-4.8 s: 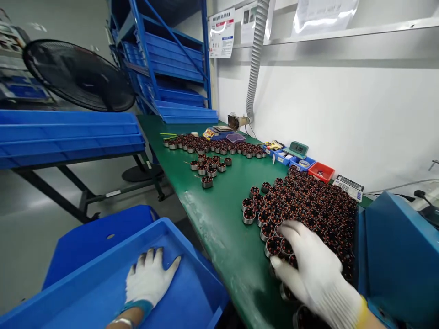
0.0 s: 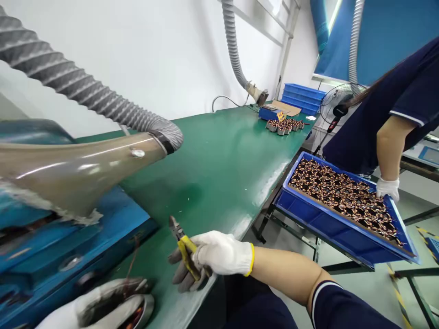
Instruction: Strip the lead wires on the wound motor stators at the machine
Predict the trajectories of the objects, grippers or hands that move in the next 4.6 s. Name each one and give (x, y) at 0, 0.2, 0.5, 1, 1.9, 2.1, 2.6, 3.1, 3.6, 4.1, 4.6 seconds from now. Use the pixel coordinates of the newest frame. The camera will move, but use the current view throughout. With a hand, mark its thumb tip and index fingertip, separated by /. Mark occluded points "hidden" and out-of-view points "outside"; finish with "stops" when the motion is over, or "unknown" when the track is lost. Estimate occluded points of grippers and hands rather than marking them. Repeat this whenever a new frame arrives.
yellow-handled cutting pliers: (184, 245) (170, 254) (185, 244) (172, 265) (197, 228) (206, 225) stops
copper-wound motor stator: hidden (129, 326) (119, 328) outside (133, 319) (131, 302) (52, 269) (19, 256) (18, 257) (7, 326) outside
right hand: (185, 264)/(180, 263) (176, 277)/(178, 274) (191, 264)/(184, 260) (186, 268)/(188, 248) (199, 254)/(201, 223) (161, 327)/(154, 283) (31, 294)/(61, 243) outside/(11, 254) outside/(3, 248) outside/(24, 305) (87, 225)/(103, 244)

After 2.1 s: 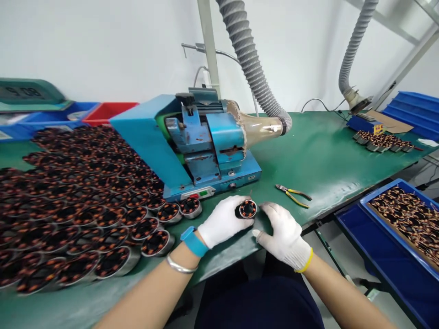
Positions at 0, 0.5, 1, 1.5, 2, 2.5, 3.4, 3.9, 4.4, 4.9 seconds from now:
copper-wound motor stator: (247, 209) (236, 171) (233, 158) (234, 157) (229, 180) (223, 178) (227, 168) (229, 159) stops
left hand: (250, 220)/(252, 203) (243, 179)/(238, 165) (238, 162)/(236, 159) (238, 163)/(236, 158) (235, 186)/(221, 173) (233, 182)/(213, 174) (235, 170)/(221, 164) (241, 160)/(229, 155) (241, 160)/(229, 155) (239, 165)/(231, 155)
right hand: (257, 233)/(260, 207) (231, 177)/(237, 162) (229, 160)/(229, 158) (230, 159)/(231, 153) (228, 192)/(233, 179) (254, 158)/(254, 171) (229, 172)/(226, 158) (234, 159)/(229, 151) (234, 158)/(233, 153) (234, 162)/(237, 155)

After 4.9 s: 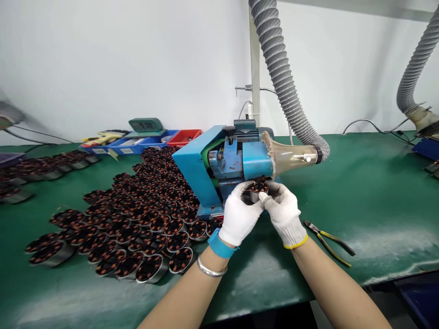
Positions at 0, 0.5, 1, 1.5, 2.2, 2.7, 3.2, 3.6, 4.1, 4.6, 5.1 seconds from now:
copper-wound motor stator: (257, 190) (259, 204) (254, 205) (256, 192) (256, 206) (170, 284) outside outside hidden hidden hidden
copper-wound motor stator: hidden hidden hidden hidden hidden hidden (55, 253) (8, 269) (230, 240) (256, 206) (259, 190)
left hand: (265, 197)/(259, 184) (266, 214)/(253, 193) (266, 210)/(249, 197) (267, 198)/(256, 186) (266, 212)/(252, 193) (159, 300)/(183, 255) (34, 284)/outside (48, 251)/(26, 254) (236, 247)/(231, 222) (266, 214)/(251, 197) (268, 196)/(257, 184)
right hand: (261, 193)/(265, 184) (258, 213)/(262, 197) (266, 196)/(268, 194) (257, 193)/(255, 184) (255, 213)/(260, 194) (261, 228)/(260, 206) (250, 225)/(251, 210) (248, 224)/(250, 213) (239, 247)/(238, 224) (265, 199)/(268, 193) (252, 197)/(254, 186)

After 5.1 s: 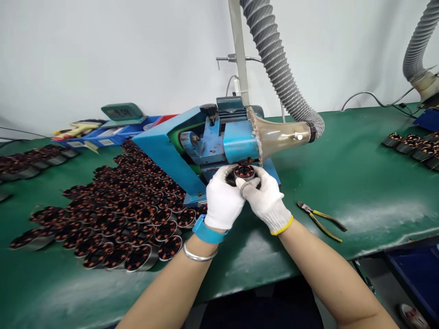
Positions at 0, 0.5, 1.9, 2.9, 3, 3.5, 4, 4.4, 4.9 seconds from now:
copper-wound motor stator: (244, 174) (246, 174) (238, 194) (243, 189) (244, 188) (245, 174) (246, 171) (248, 197) (240, 186)
left hand: (255, 179)/(243, 167) (260, 179)/(246, 168) (249, 196)/(237, 184) (251, 196)/(238, 175) (254, 195)/(241, 177) (257, 179)/(241, 168) (258, 179)/(242, 172) (260, 200)/(244, 188) (253, 192)/(236, 177)
right hand: (236, 181)/(240, 169) (241, 180)/(244, 169) (271, 170)/(271, 186) (242, 199)/(250, 176) (239, 198)/(247, 177) (244, 176)/(246, 168) (247, 176)/(248, 168) (256, 186)/(253, 187) (238, 198)/(245, 179)

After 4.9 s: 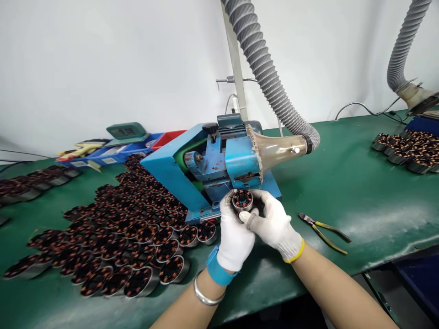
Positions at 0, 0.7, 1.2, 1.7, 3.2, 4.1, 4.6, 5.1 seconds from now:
copper-wound motor stator: (242, 200) (243, 188) (244, 187) (238, 201) (204, 221) outside outside outside
left hand: (255, 206)/(238, 191) (257, 187)/(240, 182) (258, 186)/(242, 183) (237, 204)/(233, 192) (198, 218)/(212, 209) (12, 324)/outside outside unknown
right hand: (241, 213)/(247, 192) (248, 184)/(244, 185) (251, 183)/(246, 183) (248, 217)/(251, 197) (258, 205)/(256, 197) unknown

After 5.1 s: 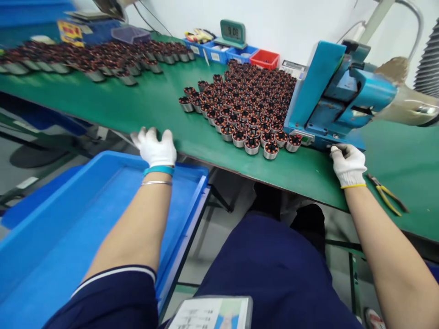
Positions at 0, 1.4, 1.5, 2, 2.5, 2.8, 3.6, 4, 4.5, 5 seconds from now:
copper-wound motor stator: (271, 150) (271, 150) (271, 150) (313, 167) (343, 140) (354, 124) (358, 130) (339, 134) (327, 132) (337, 132)
right hand: (333, 148)/(332, 148) (342, 160)/(340, 160) (344, 161)/(340, 161) (301, 177)/(312, 152) (335, 145)/(348, 131) (346, 127)/(354, 119) (352, 131)/(362, 122) (334, 150)/(354, 117) (376, 127)/(363, 134) (349, 132)/(348, 121)

